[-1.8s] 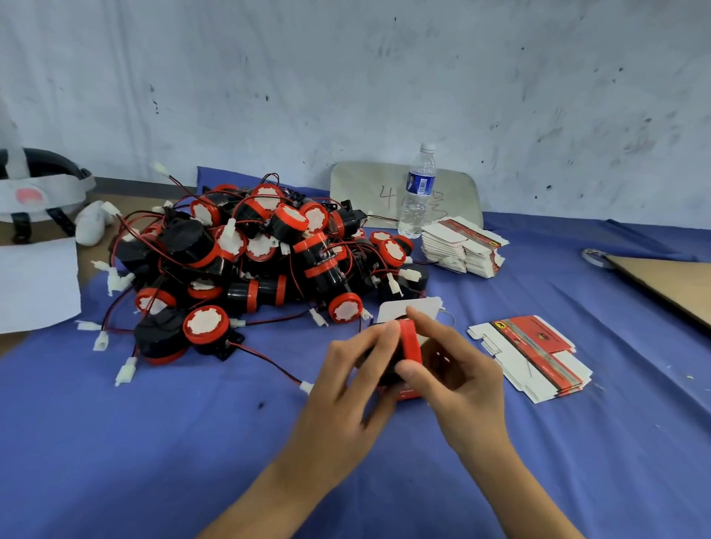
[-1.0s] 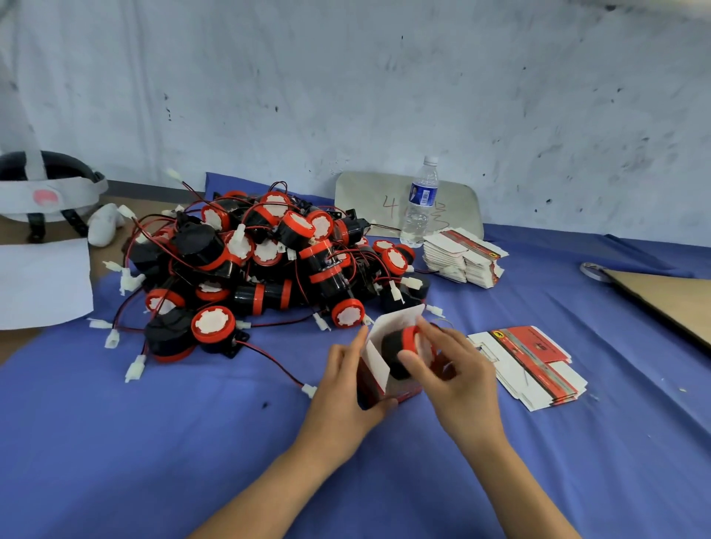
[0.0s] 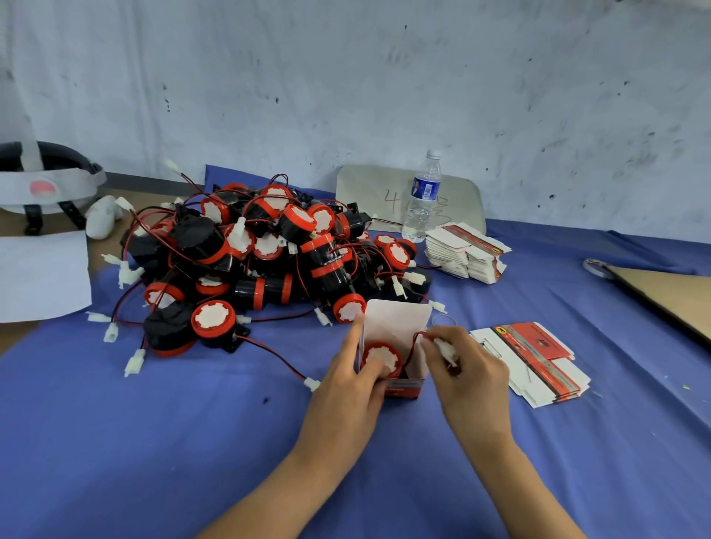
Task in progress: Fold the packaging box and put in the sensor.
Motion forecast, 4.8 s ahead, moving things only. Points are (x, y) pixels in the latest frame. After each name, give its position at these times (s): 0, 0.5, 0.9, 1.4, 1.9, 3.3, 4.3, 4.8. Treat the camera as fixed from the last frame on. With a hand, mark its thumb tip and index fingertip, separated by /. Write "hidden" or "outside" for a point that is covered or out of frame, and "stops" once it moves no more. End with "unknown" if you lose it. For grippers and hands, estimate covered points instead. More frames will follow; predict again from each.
red and white packaging box: (396, 358) (394, 359) (394, 358) (395, 357) (394, 355) (389, 354) (408, 381) (394, 373)
left hand: (384, 372)/(393, 364) (382, 375)/(381, 374) (378, 376)/(377, 373) (380, 377)/(384, 363) (377, 376)/(387, 359) (399, 388)/(397, 372) (429, 414)/(413, 388) (406, 390)/(408, 381)
right hand: (427, 343)/(428, 340) (433, 335)/(424, 320) (421, 342)/(419, 331) (412, 350)/(421, 347) (397, 350)/(400, 371) (405, 356)/(407, 329) (416, 342)/(406, 337) (395, 354)/(389, 337)

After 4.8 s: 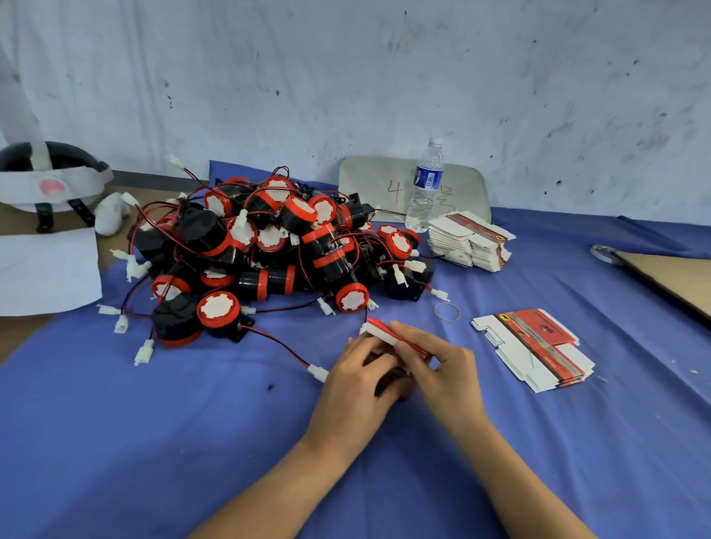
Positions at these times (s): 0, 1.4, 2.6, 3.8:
left hand: (407, 375)/(409, 366) (355, 350)/(364, 353) (389, 368)/(384, 353) (392, 371)/(391, 371)
right hand: (396, 341)/(388, 323) (385, 376)/(369, 344) (406, 373)/(392, 366) (401, 355)/(395, 331)

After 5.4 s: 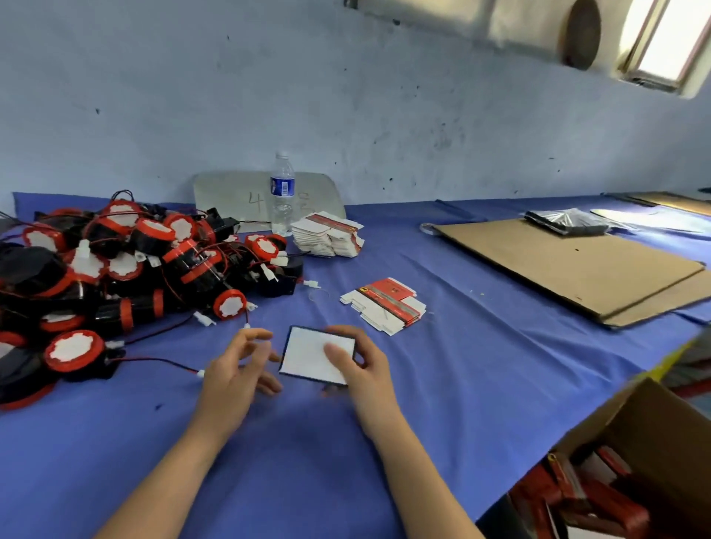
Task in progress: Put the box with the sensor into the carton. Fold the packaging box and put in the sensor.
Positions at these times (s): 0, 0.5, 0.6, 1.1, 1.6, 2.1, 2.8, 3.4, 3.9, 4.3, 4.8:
red and white packaging box: (318, 357) (424, 419) (448, 433) (585, 513) (585, 513) hidden hidden hidden hidden hidden hidden
red and white packaging box: (384, 303) (384, 303) (384, 303) (384, 303) (379, 299) (330, 331) (290, 341) (295, 355) (279, 339) (293, 321) (297, 323)
left hand: (270, 342)/(275, 339) (269, 346)/(283, 350) (270, 346)/(284, 352) (271, 350)/(286, 358) (278, 351)/(288, 362) (281, 333)/(233, 287) (263, 331)/(255, 306) (321, 375)/(284, 326) (300, 365)/(294, 337) (305, 348)/(251, 287) (315, 364)/(285, 300)

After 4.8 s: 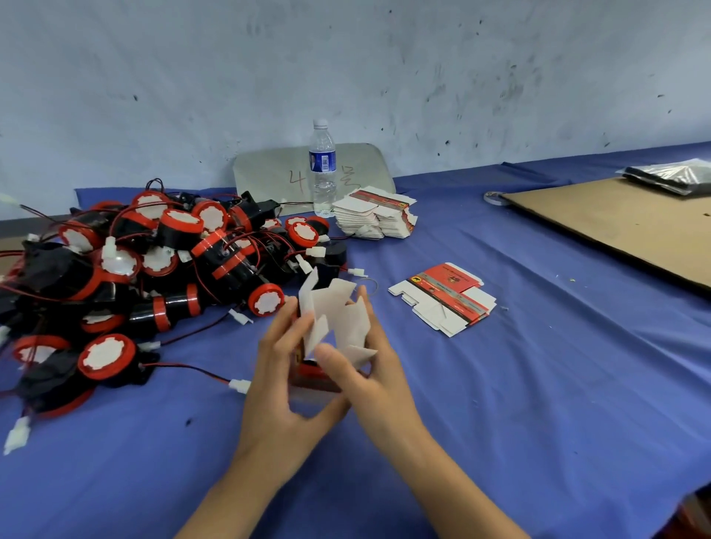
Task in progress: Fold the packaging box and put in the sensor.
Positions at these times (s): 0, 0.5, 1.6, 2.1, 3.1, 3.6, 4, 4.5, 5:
red and white packaging box: (331, 339) (324, 377) (305, 366) (301, 366) (325, 363) (336, 399) (331, 373) (333, 373) (336, 379)
left hand: (356, 389)/(315, 307) (312, 385)/(255, 291) (277, 378)/(263, 331) (265, 358)/(248, 297) (325, 377)/(301, 352) (309, 381)/(299, 350) (372, 430)/(289, 293) (369, 422)/(294, 292) (369, 432)/(289, 295)
right hand: (311, 352)/(339, 284) (346, 338)/(327, 324) (340, 349)/(337, 317) (313, 359)/(312, 325) (345, 352)/(323, 349) (329, 385)/(308, 332) (325, 365)/(321, 312) (340, 367)/(319, 305) (356, 366)/(325, 291)

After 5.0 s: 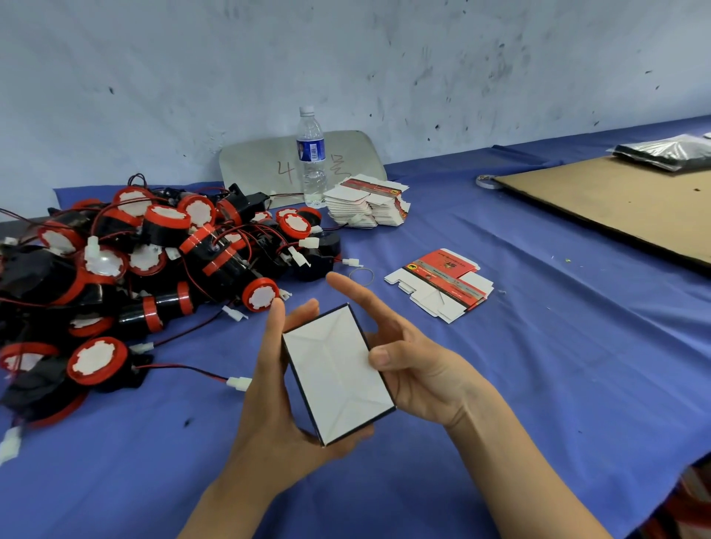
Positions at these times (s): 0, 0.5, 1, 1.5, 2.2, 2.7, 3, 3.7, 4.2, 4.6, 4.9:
red and white packaging box: (338, 373) (382, 314) (359, 344) (373, 337) (373, 337) (373, 337) (373, 337) (334, 351) (342, 340) (343, 336) (337, 341)
black and red round sensor with wire: (104, 363) (104, 363) (108, 365) (268, 357) (258, 326) (290, 346) (355, 305) (349, 328) (335, 355) (332, 339) (327, 354)
left hand: (373, 424)/(284, 289) (312, 344)/(275, 286) (221, 380)/(244, 374) (295, 341)/(277, 303) (291, 349)/(239, 295) (291, 370)/(266, 298) (351, 373)/(269, 284) (360, 392)/(332, 363) (354, 375)/(339, 315) (326, 367)/(340, 361) (336, 372)/(336, 373)
right hand: (357, 358)/(321, 283) (378, 353)/(314, 296) (342, 339)/(307, 327) (296, 350)/(289, 342) (410, 270)/(403, 265) (256, 368)/(304, 300) (361, 289)/(377, 281) (321, 335)/(351, 312) (348, 338)/(342, 349) (363, 311)/(363, 303) (361, 314)/(361, 314)

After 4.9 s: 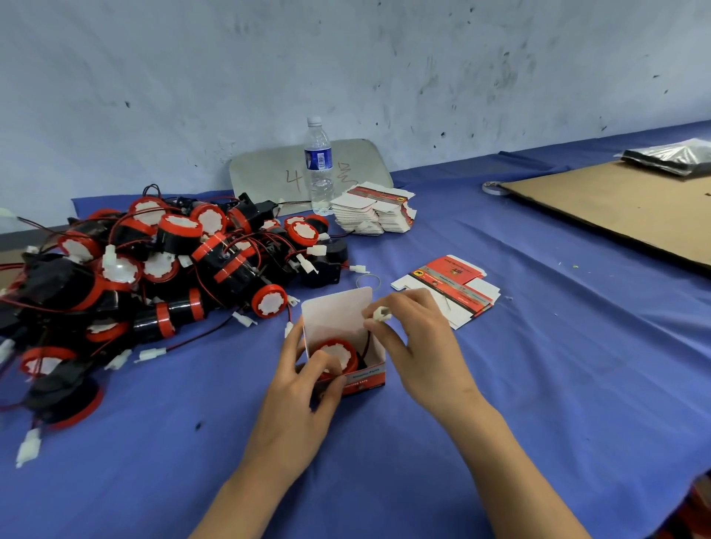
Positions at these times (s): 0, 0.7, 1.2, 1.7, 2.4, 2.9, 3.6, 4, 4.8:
red and white packaging box: (344, 347) (350, 344) (373, 352) (358, 358) (371, 369) (347, 357) (365, 386) (367, 378) (353, 376)
black and red round sensor with wire: (334, 359) (347, 355) (370, 362) (359, 371) (372, 380) (345, 357) hidden hidden hidden
left hand: (343, 377)/(344, 378) (341, 386)/(361, 353) (365, 397)/(358, 334) (367, 392)/(367, 350) (376, 400)/(380, 359) (329, 374)/(344, 345) (350, 382)/(368, 359) (375, 400)/(373, 378) (333, 374)/(330, 353)
right hand: (368, 320)/(367, 321) (366, 336)/(372, 341) (393, 337)/(395, 273) (385, 340)/(369, 353) (400, 353)/(387, 352) (380, 345)/(370, 343) (343, 343)/(323, 323) (357, 330)/(339, 314) (339, 366)/(317, 347)

